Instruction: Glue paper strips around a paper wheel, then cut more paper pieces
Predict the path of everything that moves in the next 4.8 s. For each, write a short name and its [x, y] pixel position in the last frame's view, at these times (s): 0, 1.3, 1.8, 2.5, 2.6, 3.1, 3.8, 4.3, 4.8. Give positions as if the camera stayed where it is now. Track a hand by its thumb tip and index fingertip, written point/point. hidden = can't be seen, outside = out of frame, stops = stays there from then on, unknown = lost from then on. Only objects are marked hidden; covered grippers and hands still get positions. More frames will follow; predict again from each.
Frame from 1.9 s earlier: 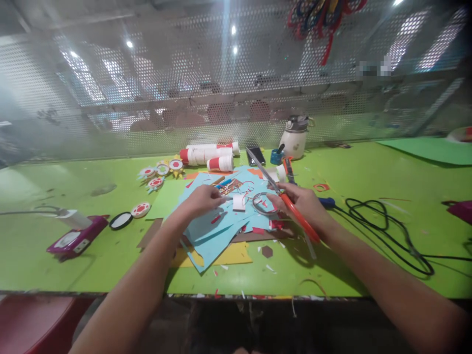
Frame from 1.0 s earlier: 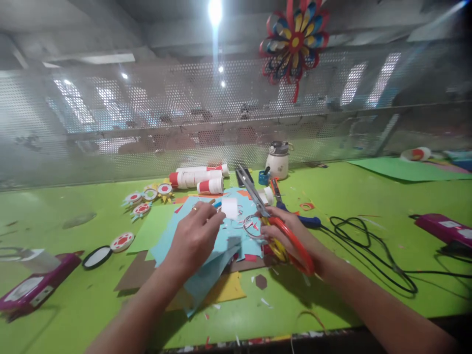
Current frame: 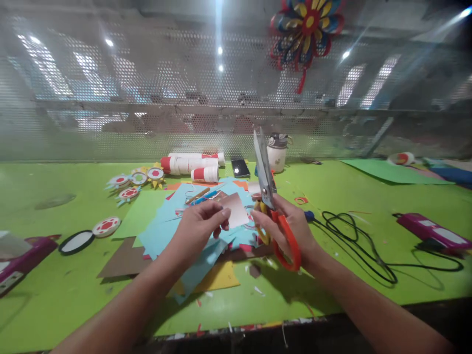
red-handled scissors: [270, 203] [256, 235] [260, 222] [264, 223] [265, 222] [275, 212] [276, 210] [253, 237] [256, 236]
white paper square: [235, 210] [216, 193] [217, 197] [247, 247] [245, 242] [249, 218] [248, 210] [212, 182] [220, 187]
left hand: [234, 213]/[228, 224] [214, 194]/[213, 204] [221, 201]/[215, 204] [244, 254]/[241, 255] [244, 244]/[237, 245] [246, 223]/[240, 231] [241, 219]/[237, 225] [211, 195]/[208, 202] [219, 200]/[214, 206]
right hand: [252, 215]/[254, 204] [244, 243]/[243, 244] [251, 228]/[251, 236] [249, 240]/[245, 219] [250, 239]/[245, 218] [257, 222]/[255, 207] [258, 219]/[258, 208] [242, 250]/[243, 249] [245, 246]/[245, 250]

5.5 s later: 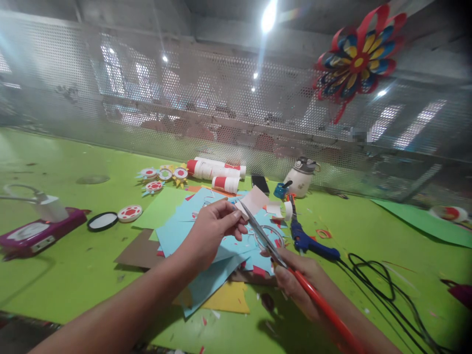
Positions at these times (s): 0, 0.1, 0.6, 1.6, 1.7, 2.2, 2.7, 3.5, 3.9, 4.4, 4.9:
red-handled scissors: [282, 262] [282, 262] [282, 263] [281, 252] [281, 250] [282, 252] [278, 258] [279, 262] stops
white paper square: [254, 202] [254, 202] [255, 202] [256, 257] stops
tiny white paper cutout: hidden hidden hidden [242, 219] [242, 223] [246, 216] [240, 206] [240, 209] stops
left hand: [249, 213]/[244, 220] [249, 213]/[244, 220] [248, 213]/[242, 219] [245, 222]/[239, 225] [246, 221]/[239, 225] [247, 211]/[242, 205] [238, 201]/[236, 201] [242, 205]/[235, 211] stops
right hand: [274, 265]/[263, 270] [274, 265]/[264, 273] [269, 264]/[258, 268] [271, 256]/[264, 246] [271, 254]/[264, 249] [269, 257]/[263, 251] [266, 263]/[259, 259] [272, 266]/[257, 259] [269, 266]/[258, 256] [269, 266]/[257, 258] [269, 264]/[257, 263]

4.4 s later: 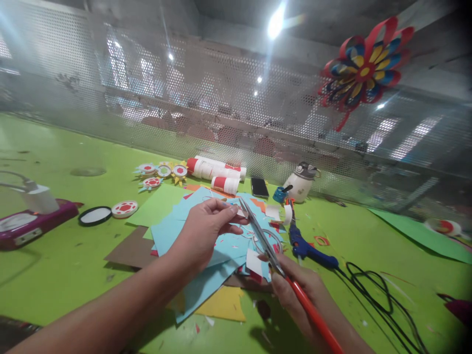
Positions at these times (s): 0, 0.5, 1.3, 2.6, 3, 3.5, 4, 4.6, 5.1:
left hand: [243, 207]/[235, 213] [244, 208]/[235, 212] [247, 213]/[243, 213] [258, 218]/[249, 223] stops

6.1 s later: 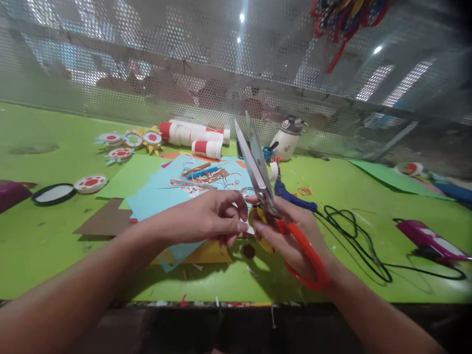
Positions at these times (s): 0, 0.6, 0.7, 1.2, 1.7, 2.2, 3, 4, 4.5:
red-handled scissors: [272, 210] [280, 210] [276, 212] [257, 220] [256, 218] [255, 220] [253, 219] [253, 220] [251, 222]
tiny white paper cutout: [249, 228] [250, 210] [251, 213] [207, 160] [200, 155] stops
left hand: [255, 229]/[247, 225] [254, 206]/[251, 210] [255, 208]/[251, 218] [211, 151]/[209, 161] [204, 147]/[202, 158] [204, 148]/[202, 159] [199, 149]/[199, 157] [197, 150]/[198, 159] [195, 150]/[197, 159]
right hand: [255, 224]/[247, 204] [255, 221]/[249, 199] [255, 223]/[249, 201] [244, 226]/[240, 229] [246, 225]/[240, 231] [246, 228]/[237, 231] [244, 231]/[233, 225] [243, 230]/[232, 222] [241, 231]/[228, 225]

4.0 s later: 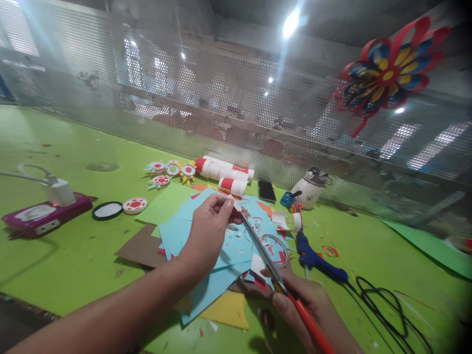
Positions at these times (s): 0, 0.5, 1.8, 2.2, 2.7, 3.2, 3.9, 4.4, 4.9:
right hand: [271, 294]/[256, 278] [270, 296]/[253, 281] [269, 295]/[252, 281] [269, 295]/[253, 286] [269, 296]/[251, 281] [269, 295]/[251, 282] [268, 298]/[250, 283] [276, 298]/[253, 290] [278, 300]/[258, 294]

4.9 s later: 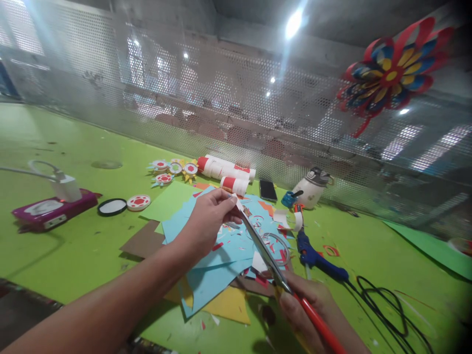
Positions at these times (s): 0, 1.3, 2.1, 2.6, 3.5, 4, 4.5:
red-handled scissors: [285, 285] [287, 288] [284, 306] [286, 280] stops
right hand: [279, 295]/[260, 290] [281, 297]/[268, 308] [283, 326]/[254, 306] [281, 292]/[258, 275] [278, 292]/[260, 285] stops

